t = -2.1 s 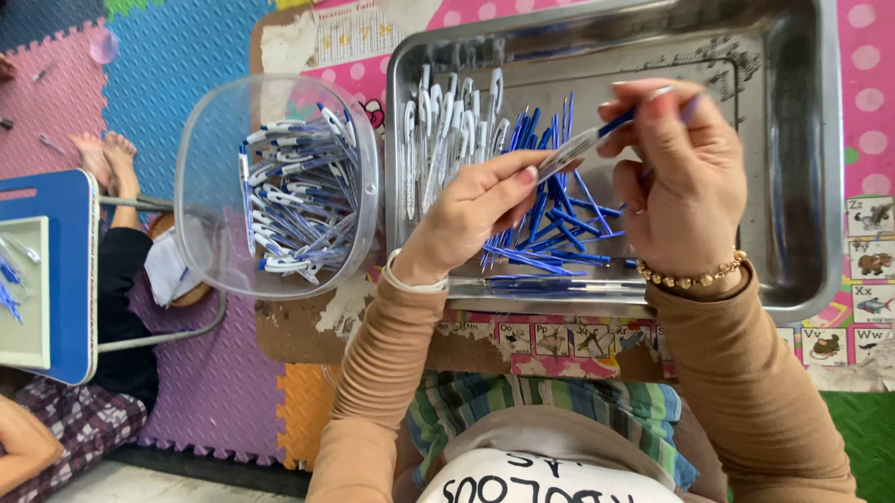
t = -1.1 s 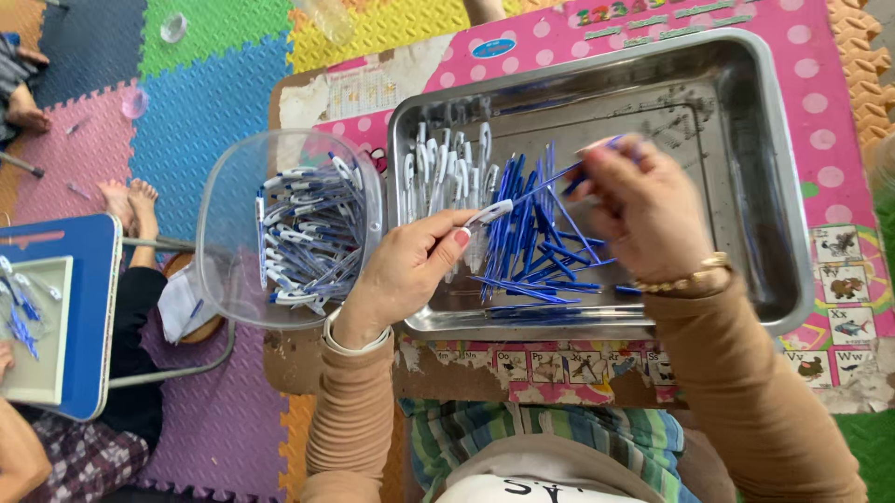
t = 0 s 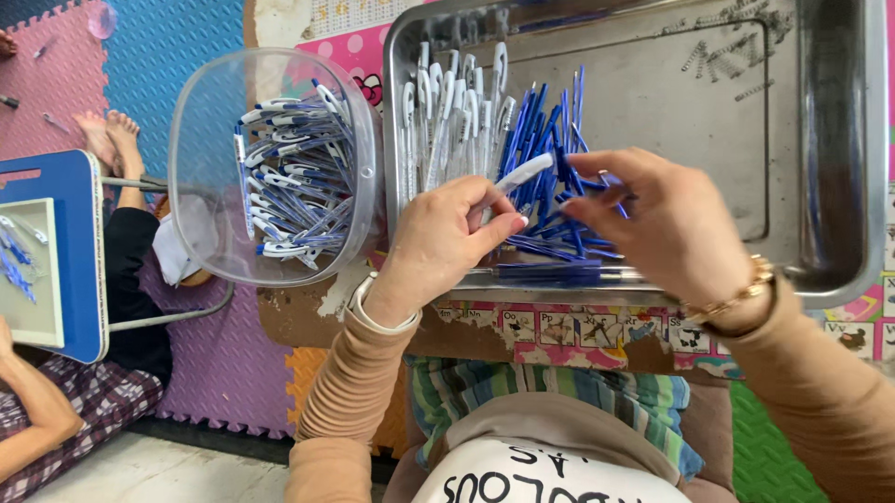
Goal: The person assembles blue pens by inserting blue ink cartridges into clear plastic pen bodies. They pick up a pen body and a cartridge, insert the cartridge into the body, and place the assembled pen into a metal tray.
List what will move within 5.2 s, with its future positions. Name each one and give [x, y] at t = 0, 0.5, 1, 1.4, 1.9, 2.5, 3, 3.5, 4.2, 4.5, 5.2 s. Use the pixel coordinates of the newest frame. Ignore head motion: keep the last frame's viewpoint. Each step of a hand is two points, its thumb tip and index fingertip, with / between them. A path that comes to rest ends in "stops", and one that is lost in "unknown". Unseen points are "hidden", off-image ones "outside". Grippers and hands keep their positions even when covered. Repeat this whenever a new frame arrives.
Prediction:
clear pen body with white clip: [509, 183] [457, 136] hidden hidden hidden hidden hidden hidden hidden hidden hidden
clear pen body with white clip: hidden hidden hidden hidden [246, 159] [482, 118] [505, 136] [517, 134] [516, 147] [541, 135] [490, 149]
blue ink cartridge with metal tip: hidden hidden hidden [611, 177] [501, 179] hidden hidden hidden [548, 105] [617, 100] [596, 135]
dark blue pen plunger: hidden hidden hidden hidden [159, 141] [434, 20] [490, 51] [526, 67] [508, 54] [568, 82] [578, 113]
left hand: [521, 221]/[505, 223] [440, 169]/[435, 95] [443, 182]/[443, 128] [267, 189]/[273, 176] [238, 158]/[223, 140] [478, 116]/[488, 66] [506, 148]/[514, 90] [515, 150]/[515, 101] [513, 160]/[527, 113] [524, 169]/[541, 120] [471, 161]/[489, 139]
right hand: [570, 213]/[566, 174] [704, 91]/[722, 89] unknown

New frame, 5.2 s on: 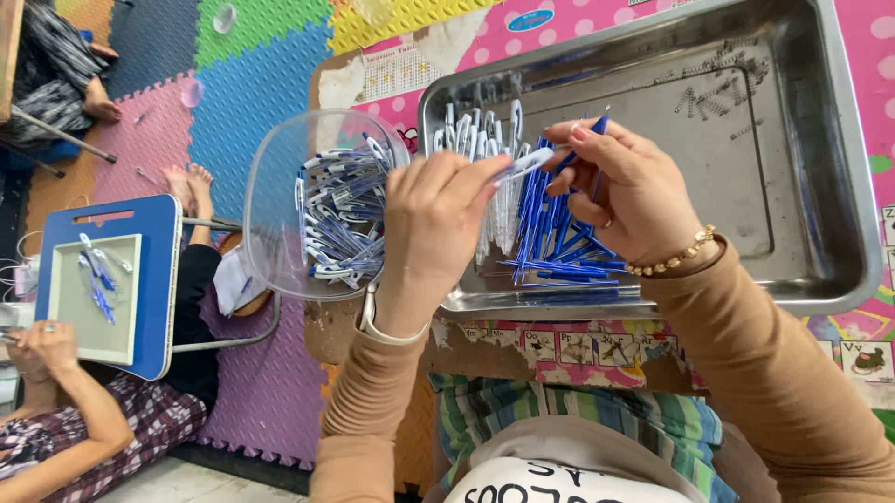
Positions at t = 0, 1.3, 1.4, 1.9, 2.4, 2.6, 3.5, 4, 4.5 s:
clear pen body with white clip: [509, 172] [468, 182] [490, 188] [514, 209] [544, 232] [567, 234] hidden hidden hidden
thin blue ink cartridge: hidden [545, 158] [562, 163] [574, 211] hidden hidden hidden hidden hidden
blue ink cartridge with metal tip: [598, 161] [647, 121] [667, 122] [670, 186] hidden hidden hidden hidden hidden
dark blue pen plunger: [582, 144] [633, 114] [650, 120] [653, 185] [569, 193] hidden hidden hidden hidden
left hand: [494, 182]/[508, 164] [491, 196]/[485, 193] [510, 203]/[498, 200] [525, 221]/[521, 214] [543, 236]/[542, 233] [570, 251]/[566, 231] [458, 206]/[452, 176] [388, 169]/[375, 183] [451, 210]/[441, 171]
right hand: [577, 132]/[555, 131] [595, 131]/[596, 116] [609, 140]/[607, 127] [621, 203]/[614, 193] [573, 249]/[575, 215] [598, 249]/[609, 243] unknown

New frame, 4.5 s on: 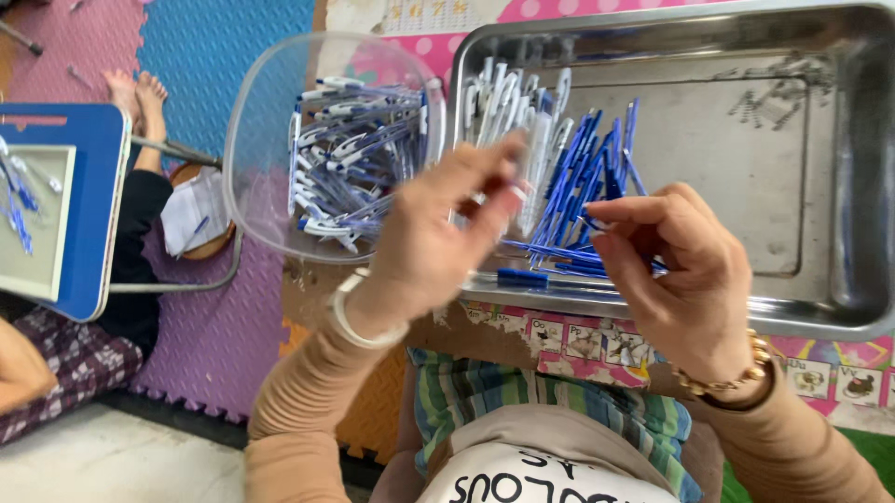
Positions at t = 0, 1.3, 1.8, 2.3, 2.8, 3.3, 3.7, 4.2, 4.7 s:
clear pen body with white clip: [534, 165] [594, 209] [590, 227] [609, 218] [610, 185] [568, 191] [594, 202] [586, 182] [577, 173]
blue ink cartridge with metal tip: hidden hidden hidden hidden [725, 169] [749, 152] hidden hidden hidden
dark blue pen plunger: hidden [609, 165] [601, 150] [650, 179] [658, 178] [682, 171] [697, 175] [690, 183] hidden
left hand: [518, 191]/[524, 144] [577, 232]/[589, 183] [588, 235]/[589, 190] [573, 230]/[600, 214] [572, 199]/[596, 178] [555, 222]/[561, 204] [586, 229]/[576, 233] [580, 209]/[571, 211] [556, 198]/[567, 175]
right hand: [606, 233]/[594, 216] [614, 216]/[600, 209] [611, 218]/[606, 210] [694, 149]/[659, 149] [684, 158]/[661, 147] [707, 143]/[691, 154] [721, 153]/[726, 164] [678, 202]/[674, 198] [648, 198]/[637, 202]

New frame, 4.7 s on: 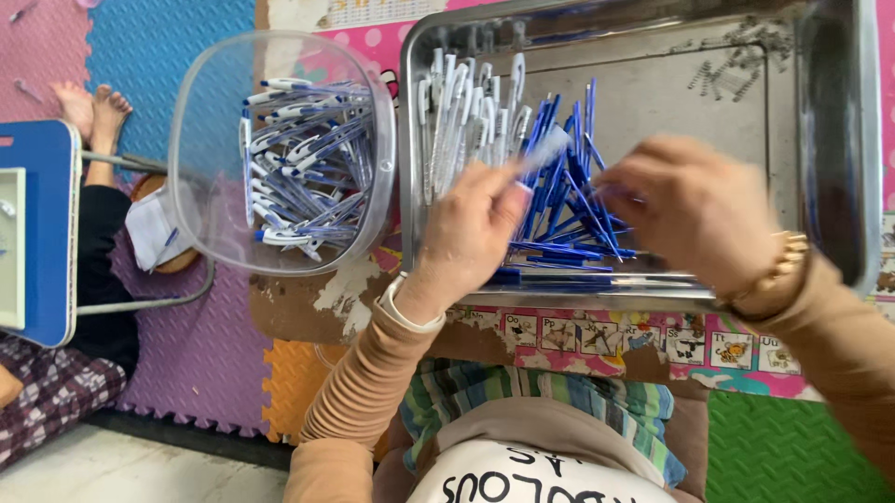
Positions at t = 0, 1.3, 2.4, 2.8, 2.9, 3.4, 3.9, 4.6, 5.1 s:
clear pen body with white clip: [534, 159] [480, 193] [480, 193] [480, 193] [480, 193] [480, 193] [480, 193] hidden hidden
clear pen body with white clip: hidden hidden [565, 214] [562, 211] [561, 211] [556, 212] [561, 199] [572, 201] [600, 188]
blue ink cartridge with metal tip: hidden hidden hidden hidden hidden hidden hidden [677, 142] [722, 122]
dark blue pen plunger: hidden hidden [605, 162] [596, 156] [594, 155] [592, 158] [599, 148] [636, 130] [661, 132]
left hand: [518, 186]/[527, 161] [331, 154]/[315, 135] [540, 251]/[547, 213] [540, 252]/[556, 222] [539, 251]/[555, 222] [533, 249]/[537, 210] [533, 243]/[548, 210] [529, 240]/[572, 235] [549, 229]/[582, 215]
right hand: [614, 178]/[602, 183] [623, 236]/[623, 230] [612, 210]/[613, 171] [586, 224]/[583, 215] [583, 223]/[579, 216] [578, 221]/[576, 212] [614, 201]/[601, 175] [648, 131]/[626, 149] [682, 109]/[644, 117]

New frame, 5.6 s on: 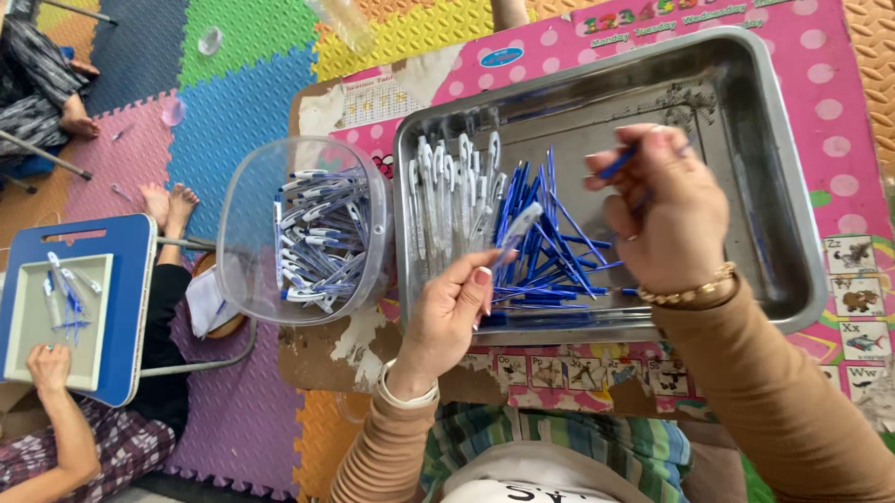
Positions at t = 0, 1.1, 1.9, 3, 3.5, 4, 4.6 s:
clear pen body with white clip: [509, 240] [457, 235] [485, 230] hidden hidden hidden hidden
thin blue ink cartridge: hidden [544, 206] hidden hidden [612, 150] stops
blue ink cartridge with metal tip: hidden [637, 182] [609, 191] hidden hidden hidden [518, 218]
dark blue pen plunger: [618, 163] [615, 195] [565, 225] hidden hidden hidden hidden
left hand: [482, 270]/[507, 253] [406, 267]/[411, 246] [436, 255]/[444, 241] [450, 224]/[431, 219] [468, 245]/[470, 219] [350, 260]/[346, 253] [396, 230]/[388, 221]
right hand: [653, 137]/[621, 143] [583, 179]/[573, 164] [570, 182]/[549, 173] [537, 142]/[545, 139] unknown

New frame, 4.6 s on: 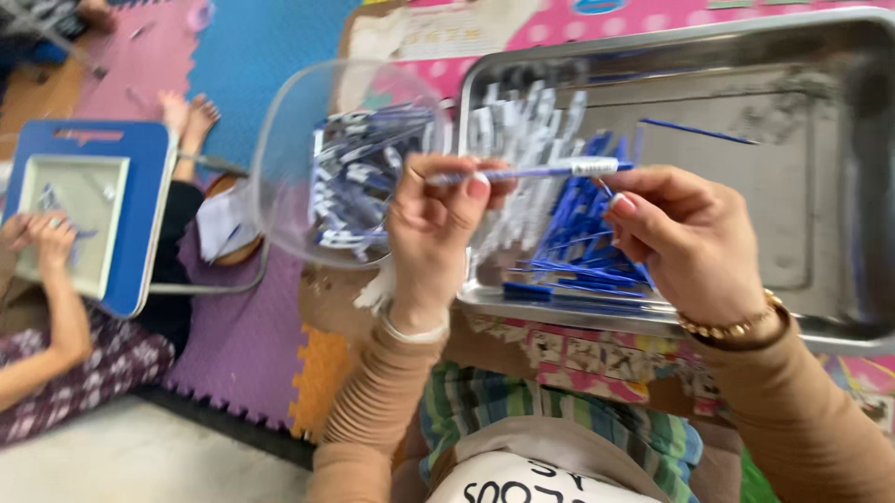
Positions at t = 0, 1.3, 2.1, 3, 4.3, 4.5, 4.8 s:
clear pen body with white clip: [524, 172] [593, 234] [590, 222] [600, 207] [575, 169] [534, 179] [616, 169]
thin blue ink cartridge: hidden hidden hidden hidden [650, 167] [638, 165] [624, 183]
blue ink cartridge with metal tip: [608, 191] hidden hidden hidden [759, 174] [755, 172] [730, 172]
left hand: [481, 184]/[470, 172] [584, 267]/[590, 203] [587, 260]/[590, 195] [584, 237]/[594, 196] [547, 175]/[565, 151] [503, 194]/[514, 175] [599, 183]/[584, 176]
right hand: [618, 201]/[610, 196] [614, 223]/[612, 215] [609, 211]/[606, 208] [661, 180]/[647, 161] [687, 165]/[683, 155] [693, 159]/[691, 144] [667, 169]/[660, 160]

